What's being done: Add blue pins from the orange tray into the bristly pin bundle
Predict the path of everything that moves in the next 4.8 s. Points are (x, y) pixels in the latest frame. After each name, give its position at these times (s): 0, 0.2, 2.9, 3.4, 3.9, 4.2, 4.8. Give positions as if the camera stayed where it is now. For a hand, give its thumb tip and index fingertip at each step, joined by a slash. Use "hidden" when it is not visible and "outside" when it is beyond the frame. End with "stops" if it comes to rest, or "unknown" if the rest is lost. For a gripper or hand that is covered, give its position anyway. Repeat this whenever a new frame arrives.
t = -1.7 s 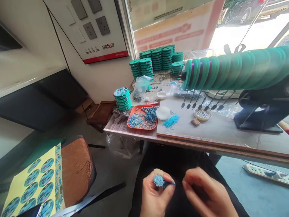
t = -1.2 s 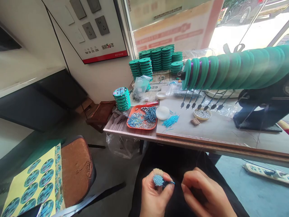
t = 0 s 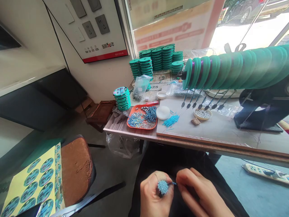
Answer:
bristly blue pin bundle: (163, 187) (163, 187) hidden (166, 170) (166, 173) stops
small dark blue pin: (174, 184) (174, 184) hidden (179, 176) stops
thin metal needle: hidden hidden hidden (198, 172) (189, 175) stops

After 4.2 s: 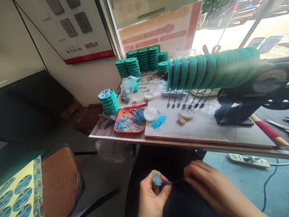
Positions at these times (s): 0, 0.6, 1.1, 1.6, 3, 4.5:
bristly blue pin bundle: (157, 180) (156, 180) (159, 182) (154, 174) (155, 176) (155, 165)
small dark blue pin: (168, 183) (168, 183) (169, 184) (167, 178) (167, 181) (166, 170)
thin metal needle: (179, 180) (179, 180) (179, 181) (170, 170) hidden (167, 153)
left hand: (171, 184)/(166, 184) (170, 183)/(166, 184) (170, 185)/(167, 187) (169, 180)/(163, 180) (172, 182)/(167, 182) (171, 169)/(162, 173)
right hand: (187, 176)/(190, 184) (186, 177)/(191, 185) (185, 175)/(191, 185) (170, 162)/(174, 171) (173, 165)/(170, 175) (164, 153)/(166, 164)

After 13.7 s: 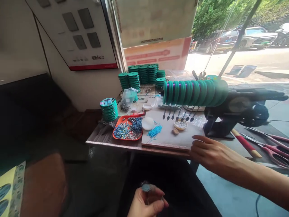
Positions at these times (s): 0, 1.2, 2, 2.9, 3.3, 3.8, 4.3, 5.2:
bristly blue pin bundle: hidden (141, 200) (148, 200) (151, 191) (142, 183) (143, 182) (144, 183) (146, 190)
small dark blue pin: hidden (151, 197) (158, 196) (163, 192) hidden hidden hidden hidden
right hand: (195, 150)/(193, 158) (163, 192)/(161, 199) (167, 190)/(161, 192) (170, 186)/(170, 189) (164, 189)/(157, 183) (164, 195)/(161, 197) (163, 198)/(159, 200) (163, 196)/(159, 199)

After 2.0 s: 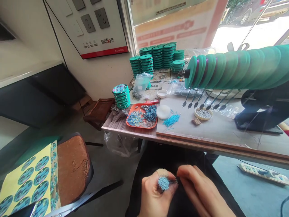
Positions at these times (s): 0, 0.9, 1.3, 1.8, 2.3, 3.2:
bristly blue pin bundle: (163, 183) (166, 176) (157, 167) (158, 166) (158, 168) (160, 174)
small dark blue pin: (174, 181) (180, 179) hidden hidden hidden hidden
left hand: (177, 182)/(176, 181) (180, 177)/(177, 183) (171, 171)/(165, 175) (165, 167)/(164, 172) (167, 170)/(164, 175) (164, 175)/(162, 173)
right hand: (186, 178)/(179, 179) (189, 174)/(188, 177) (183, 177)/(175, 170) (182, 181)/(178, 183) stops

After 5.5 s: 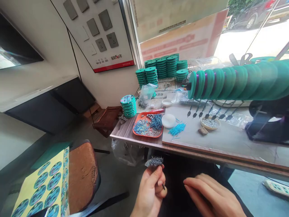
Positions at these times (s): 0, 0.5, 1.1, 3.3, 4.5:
bristly blue pin bundle: (154, 162) (161, 173) (163, 174) (143, 109) (161, 167)
small silvery blue pin: hidden hidden hidden (150, 118) (172, 173)
left hand: (163, 166)/(162, 168) (172, 174)/(167, 184) (175, 175)/(168, 184) (150, 120)/(148, 120) (171, 172)/(171, 177)

